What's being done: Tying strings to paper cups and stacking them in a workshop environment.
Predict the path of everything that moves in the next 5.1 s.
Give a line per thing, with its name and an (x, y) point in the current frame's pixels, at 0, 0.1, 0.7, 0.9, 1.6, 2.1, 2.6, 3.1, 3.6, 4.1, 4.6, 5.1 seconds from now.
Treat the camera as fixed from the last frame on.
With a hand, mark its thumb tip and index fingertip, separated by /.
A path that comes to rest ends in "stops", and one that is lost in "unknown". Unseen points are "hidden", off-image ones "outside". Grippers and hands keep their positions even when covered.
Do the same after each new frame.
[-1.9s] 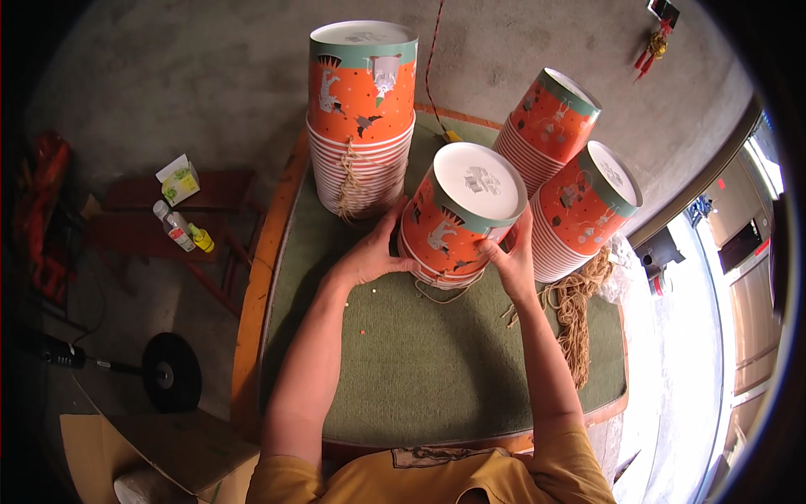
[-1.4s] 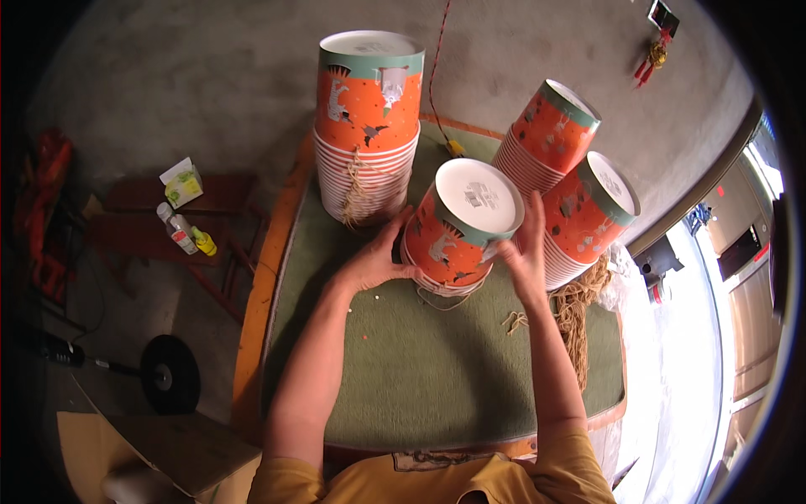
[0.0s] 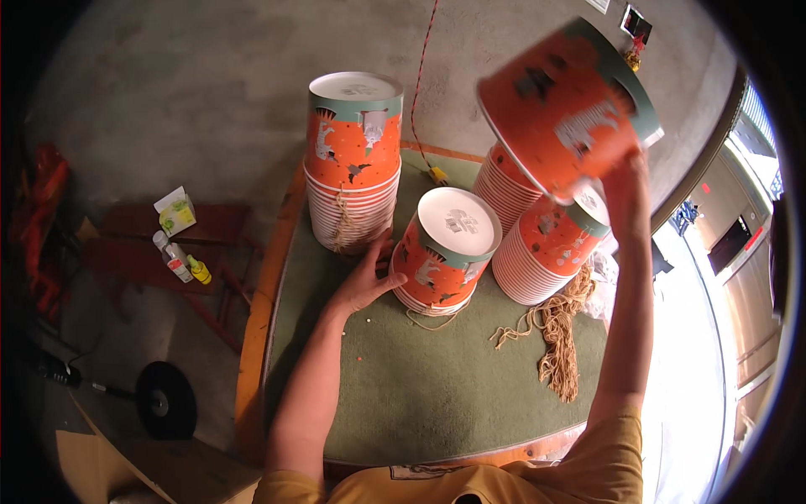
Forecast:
orange paper bucket with zebra print: (569, 111) (589, 148) (490, 203) (464, 221) (450, 243) (449, 245) (430, 254) (430, 254) (430, 254) (430, 254) (430, 254) hidden
orange paper bucket with zebra print: (354, 130) (354, 130) (354, 130) (354, 130) (354, 130) (354, 130) (354, 130) (356, 119) (540, 107) (506, 199) (457, 228) (454, 237)
left hand: (407, 280)/(387, 230) (407, 278)/(387, 230) (410, 280)/(390, 230) (403, 277)/(388, 229) (409, 279)/(396, 234) (408, 275)/(397, 234) (394, 259)/(384, 229) (372, 242)/(366, 226) (376, 244)/(371, 227) (390, 246)/(383, 223) (406, 256)/(395, 217) (415, 267)/(401, 225)
right hand: (631, 149)/(612, 119) (652, 198)/(638, 157) (526, 229)/(535, 193) (496, 249)/(515, 197) (471, 271)/(496, 218) (472, 271)/(495, 221) (426, 164)/(466, 109) (365, 112)/(407, 77) (604, 131)/(603, 108) (541, 229)/(576, 181) (484, 251)/(519, 194) (480, 261)/(512, 201)

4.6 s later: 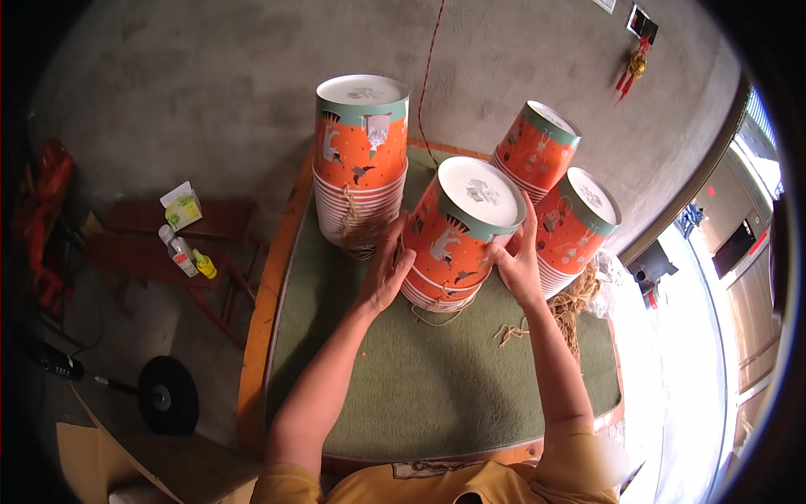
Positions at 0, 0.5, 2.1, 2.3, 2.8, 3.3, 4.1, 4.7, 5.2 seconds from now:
orange paper bucket with zebra print: (463, 224) (461, 233) (451, 241) (451, 241) (451, 241) (451, 241) (451, 241) hidden hidden
orange paper bucket with zebra print: (361, 132) (361, 132) (361, 132) (358, 132) (472, 64) (554, 170) (465, 221) (461, 232) (458, 238)
left hand: (413, 252)/(402, 214) (421, 263)/(408, 222) (425, 270)/(411, 224) (421, 270)/(407, 225) (421, 267)/(410, 225) (418, 266)/(406, 226) stops
right hand: (491, 248)/(525, 193) (486, 258)/(519, 199) (357, 117)/(407, 68) (355, 113)/(389, 86) (534, 42)/(532, 33) (598, 177)/(609, 154) (478, 218)/(507, 192) (474, 238)/(501, 206) (477, 185)/(509, 145)

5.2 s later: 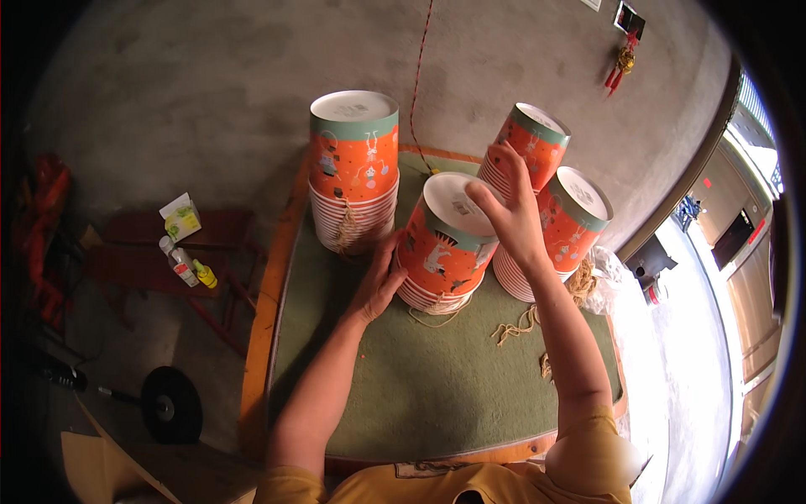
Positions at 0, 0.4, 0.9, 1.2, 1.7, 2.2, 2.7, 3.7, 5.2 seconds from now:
orange paper bucket with rabbit print: (354, 145) (357, 147) (385, 78) (553, 94) (507, 184) (462, 221) (455, 232) (452, 208) (460, 209)
stack of paper buckets with strings: (433, 301) (433, 301) (433, 301) (433, 301) (433, 301) (433, 301) (433, 301) (431, 271) (435, 271)
left hand: (408, 268)/(400, 230) (406, 262)/(396, 228) (402, 259)/(384, 225) (403, 259)/(388, 226) (402, 262)/(392, 230) (398, 260)/(390, 228) (405, 265)/(394, 229) (422, 269)/(396, 213) (411, 276)/(387, 231)
right hand: (467, 188)/(497, 148) (360, 134)/(395, 88) (419, 58)/(425, 51) (633, 102)/(619, 88) (554, 189)/(554, 166) (483, 232)/(500, 192) (477, 249)/(496, 204) (473, 250)/(469, 240) (474, 266)/(479, 251)

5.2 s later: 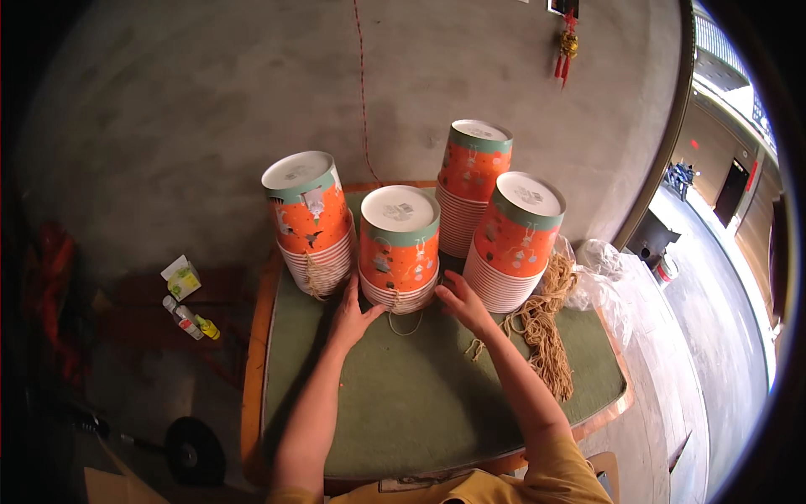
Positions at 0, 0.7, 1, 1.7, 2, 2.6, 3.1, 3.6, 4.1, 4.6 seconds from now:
orange paper bucket with rabbit print: (399, 238) (393, 225) (394, 225) (386, 228) (385, 236) stops
orange paper bucket with zebra print: (307, 202) (307, 202) (307, 202) (307, 202) (307, 202) (306, 204) (298, 191) (337, 106) (425, 149) (405, 182)
left hand: (383, 307)/(354, 269) (378, 292)/(354, 263) (376, 295)/(356, 266) (380, 298)/(360, 268) (367, 292)/(357, 275) (299, 240)/(272, 210) (288, 226)/(264, 194) (323, 177)/(270, 106) (409, 193)/(374, 134) (385, 206)/(357, 172)
right hand: (438, 287)/(446, 272) (428, 279)/(430, 264) (428, 287)/(433, 268) (440, 267)/(431, 264) (436, 272)/(431, 268) (329, 216)/(352, 165) (313, 203)/(333, 161) (363, 145)/(410, 77) (446, 174)/(482, 140) (425, 212)/(453, 181)

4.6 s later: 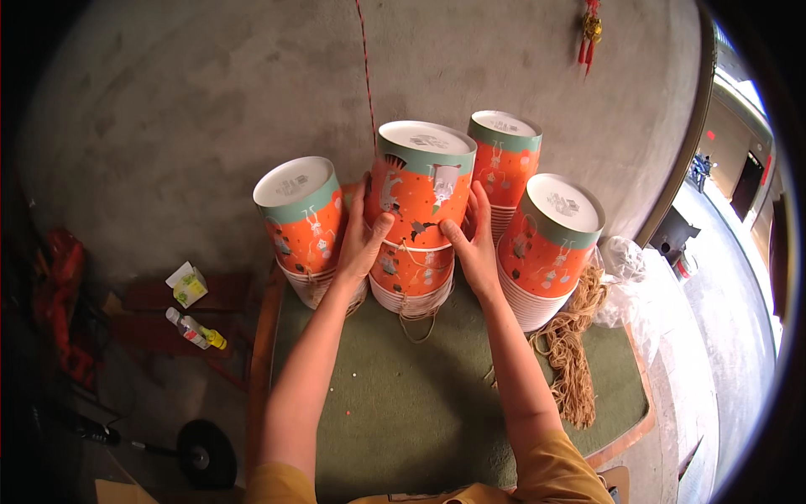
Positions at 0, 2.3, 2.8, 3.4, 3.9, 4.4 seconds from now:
orange paper bucket with zebra print: (421, 185) (413, 260) (412, 259) (403, 276) stops
stack of paper buckets with strings: (412, 305) (414, 333) stops
left hand: (396, 218)/(365, 173) (390, 306)/(357, 255) (391, 309)/(356, 256) (344, 271)/(298, 247) (312, 256)/(268, 230) (314, 253)/(269, 229)

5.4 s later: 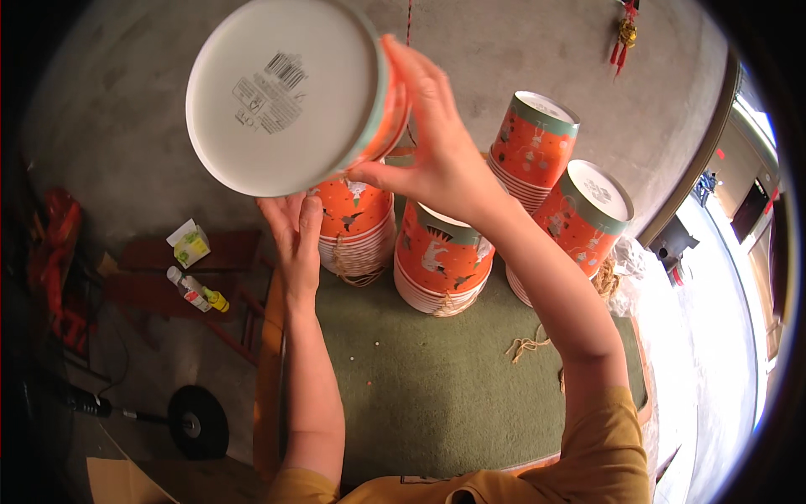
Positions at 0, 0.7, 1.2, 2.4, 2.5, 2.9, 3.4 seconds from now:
orange paper bucket with rabbit print: (300, 98) (554, 146) (475, 169) (448, 210) (447, 211) (447, 216) (448, 219)
left hand: (310, 197)/(264, 161) (468, 259)/(464, 191) (416, 220)/(410, 185) (417, 237)/(390, 203) stops
right hand: (357, 176)/(394, 39) (555, 243)/(623, 184) (495, 217)/(528, 174) (484, 233)/(501, 200) (484, 233)/(501, 200) stops

